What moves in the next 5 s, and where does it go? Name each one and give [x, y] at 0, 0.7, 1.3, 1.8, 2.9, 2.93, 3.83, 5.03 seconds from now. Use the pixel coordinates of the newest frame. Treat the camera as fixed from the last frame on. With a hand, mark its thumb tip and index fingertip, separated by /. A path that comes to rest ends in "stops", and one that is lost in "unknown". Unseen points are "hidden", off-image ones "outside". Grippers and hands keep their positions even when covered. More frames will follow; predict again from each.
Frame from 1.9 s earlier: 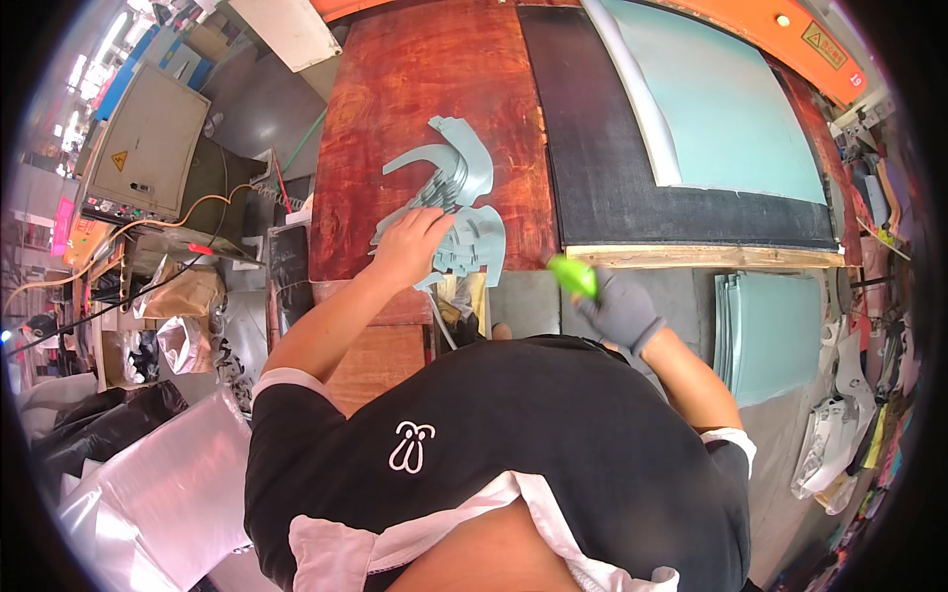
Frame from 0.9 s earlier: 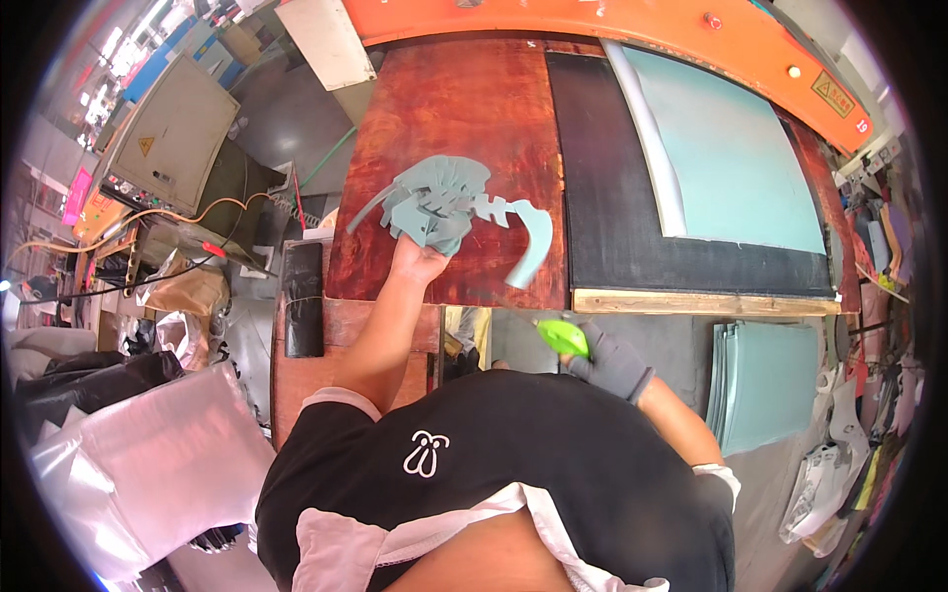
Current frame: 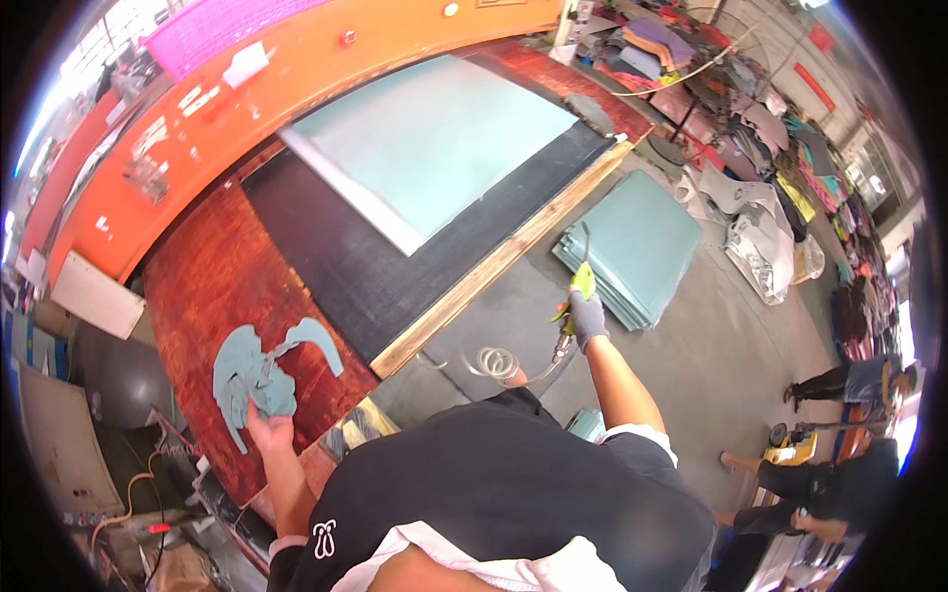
green air blow gun: [582, 283] [521, 287] [585, 232] [517, 269] [624, 147] [622, 147] [420, 276] [264, 341]
bunch of teal die-cut pieces: [255, 376] [256, 377] [258, 374] [257, 377] [258, 377] [257, 377] [248, 444] outside
left hand: [249, 395]/[256, 380] [250, 396]/[255, 382] [252, 394]/[257, 380] [257, 396]/[259, 385] [258, 396]/[259, 385] [258, 395]/[258, 384] [252, 461]/[249, 451] outside
right hand: [571, 288]/[569, 295] [519, 309]/[515, 304] [577, 245]/[576, 248] [509, 286]/[506, 269] [612, 150]/[615, 162] [606, 151]/[609, 162] [416, 305]/[427, 287] [246, 359]/[246, 338]

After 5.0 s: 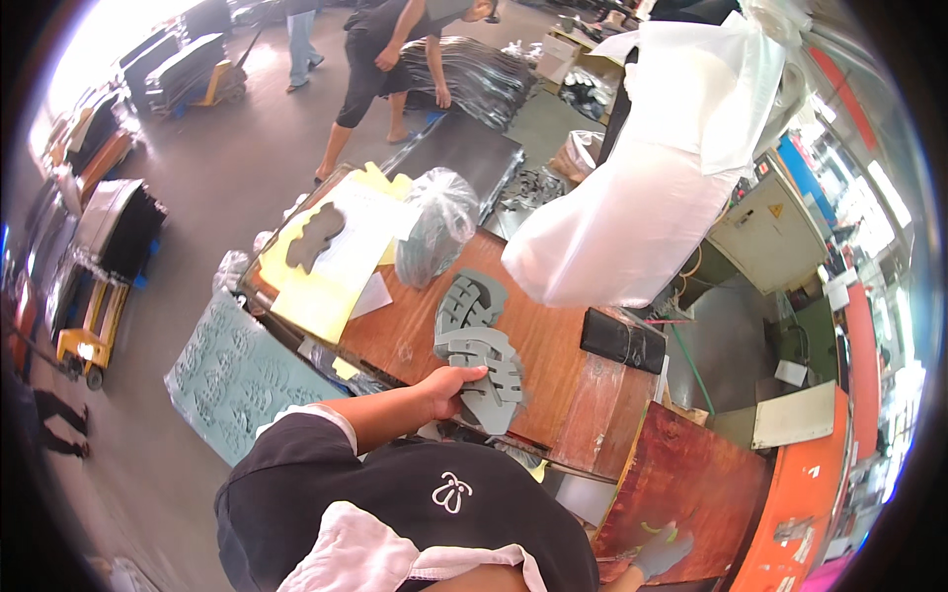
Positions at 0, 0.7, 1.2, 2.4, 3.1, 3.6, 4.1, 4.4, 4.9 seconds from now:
bunch of teal die-cut pieces: [489, 377] [591, 408] [683, 492] [643, 515] [647, 511] [653, 502] [657, 499] [656, 499] [651, 508]
left hand: [483, 369]/[490, 371] [589, 426]/[594, 417] [609, 478]/[627, 453] [648, 508]/[667, 519] [643, 522]/[651, 523] [651, 489]/[665, 489] [672, 472]/[689, 475] [660, 480]/[680, 482] [658, 490]/[668, 495]
right hand: [674, 525]/[677, 531] [590, 440]/[593, 424] [653, 523]/[668, 516] [635, 525]/[653, 527] [643, 522]/[657, 523] [639, 521]/[657, 523] stops

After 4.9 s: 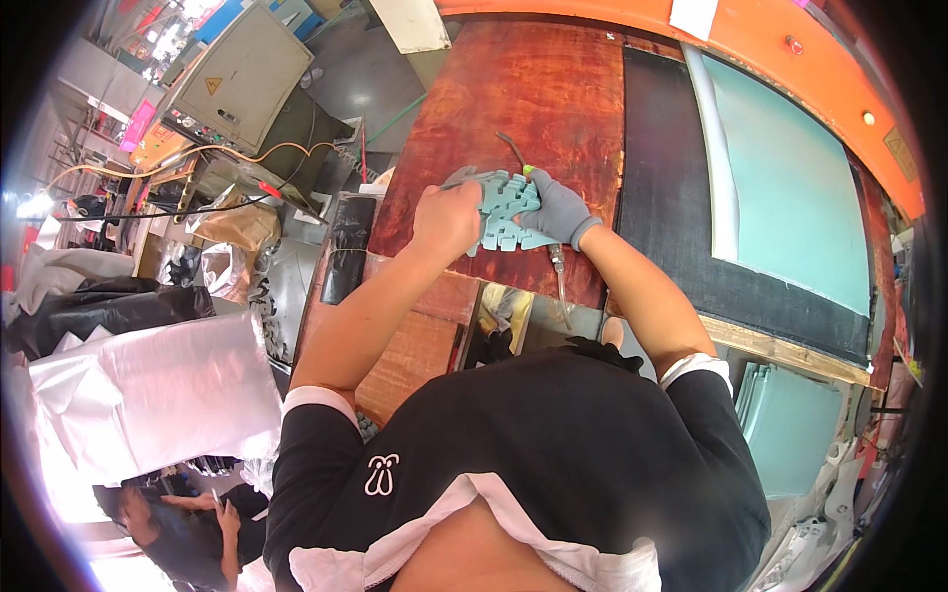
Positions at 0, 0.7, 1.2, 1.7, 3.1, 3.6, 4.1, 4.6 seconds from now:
left hand: [470, 214]/[474, 200] [477, 217]/[481, 211] [489, 219]/[474, 219] [483, 200]/[466, 214] [482, 224]/[472, 216] [467, 235]/[475, 227] [450, 230]/[470, 203] [451, 224]/[464, 197]

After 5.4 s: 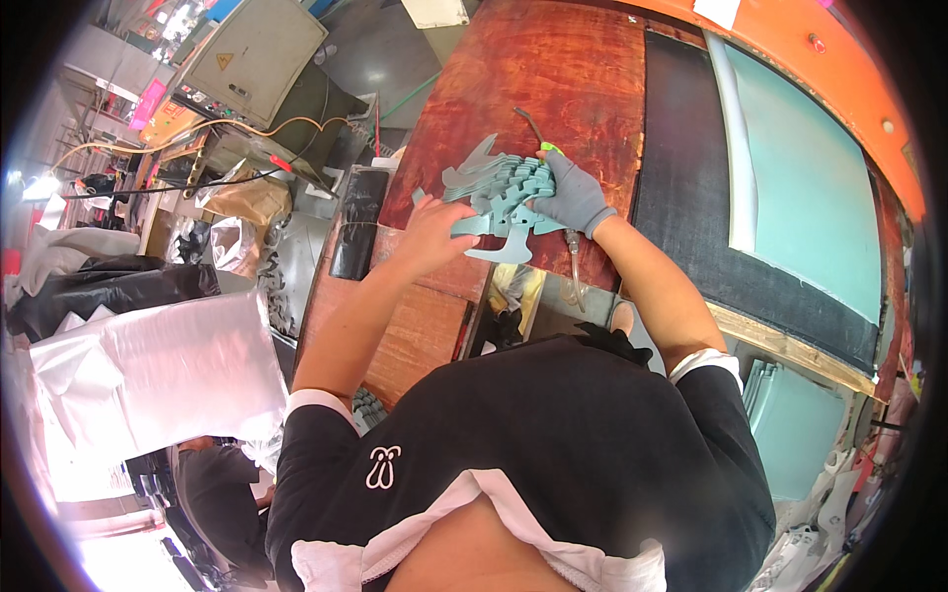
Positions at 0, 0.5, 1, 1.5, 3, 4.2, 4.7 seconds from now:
bunch of teal die-cut pieces: [507, 198] [506, 196] [507, 196] [504, 194] [491, 216] [496, 300] [465, 318]
left hand: [470, 232]/[465, 216] [453, 208]/[448, 193] [477, 213]/[469, 191] [467, 207]/[454, 198] [465, 230]/[449, 175] [400, 276]/[476, 251] [383, 299]/[451, 278]

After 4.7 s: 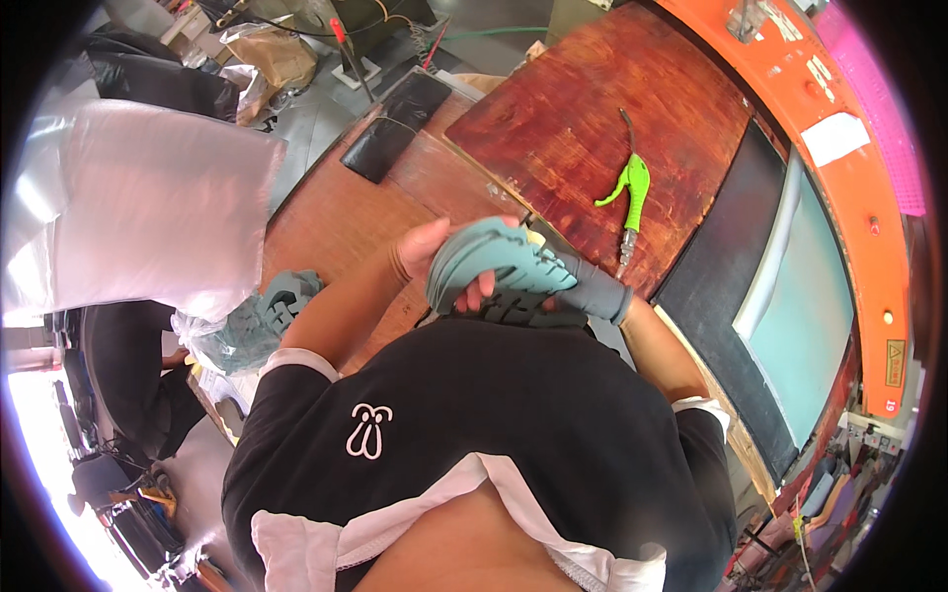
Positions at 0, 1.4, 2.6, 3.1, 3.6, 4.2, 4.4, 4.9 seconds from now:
bunch of teal die-cut pieces: [501, 272] [523, 336] [611, 410] [616, 407] [614, 401] [623, 389] [637, 381] [665, 315]
left hand: [444, 216]/[512, 228] [501, 351]/[524, 322] [576, 411]/[573, 393] [586, 400]/[582, 382] [590, 374]/[593, 358] [608, 423]/[599, 417] [621, 417]/[615, 414] [663, 361]/[632, 330]
right hand: [546, 304]/[528, 270] [579, 339]/[571, 321] [649, 405]/[645, 384] [654, 410]/[651, 391] [654, 407]/[651, 388] [650, 381]/[651, 359] [662, 369]/[665, 348] [692, 311]/[702, 294]

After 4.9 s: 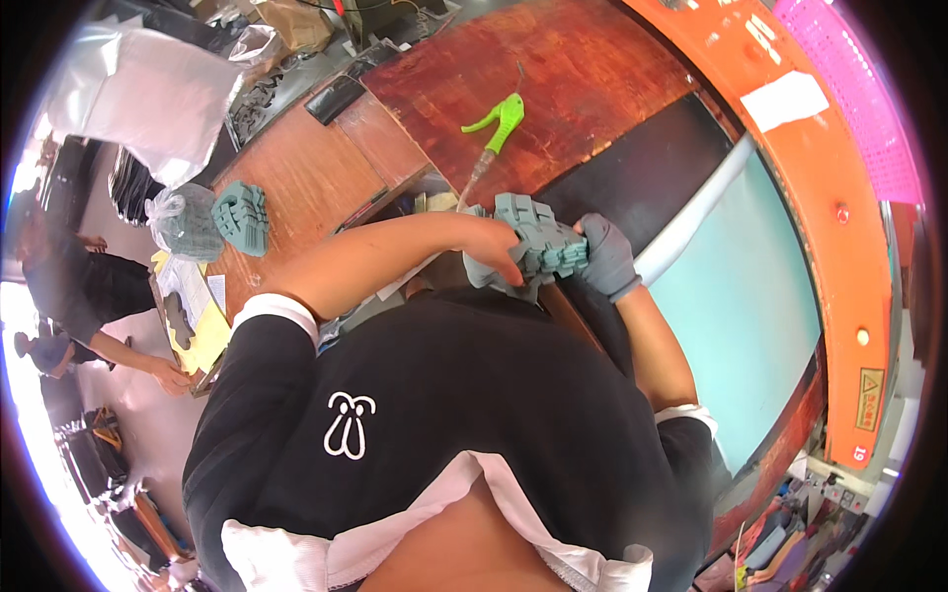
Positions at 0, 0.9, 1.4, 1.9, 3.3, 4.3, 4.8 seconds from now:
bunch of teal die-cut pieces: [530, 244] [568, 236] [583, 242] [584, 229] [463, 239] [259, 218] [256, 221]
left hand: [518, 289]/[499, 261] [552, 281]/[548, 269] [571, 290]/[565, 284] [563, 275]/[564, 268] [429, 219]/[451, 221] [240, 197]/[250, 189] [227, 229]/[213, 224]
right hand: [569, 249]/[577, 229] [578, 247]/[577, 227] [590, 252]/[599, 229] [599, 243]/[595, 232] [494, 250]/[492, 231] [252, 231]/[259, 231] [267, 215]/[285, 214]

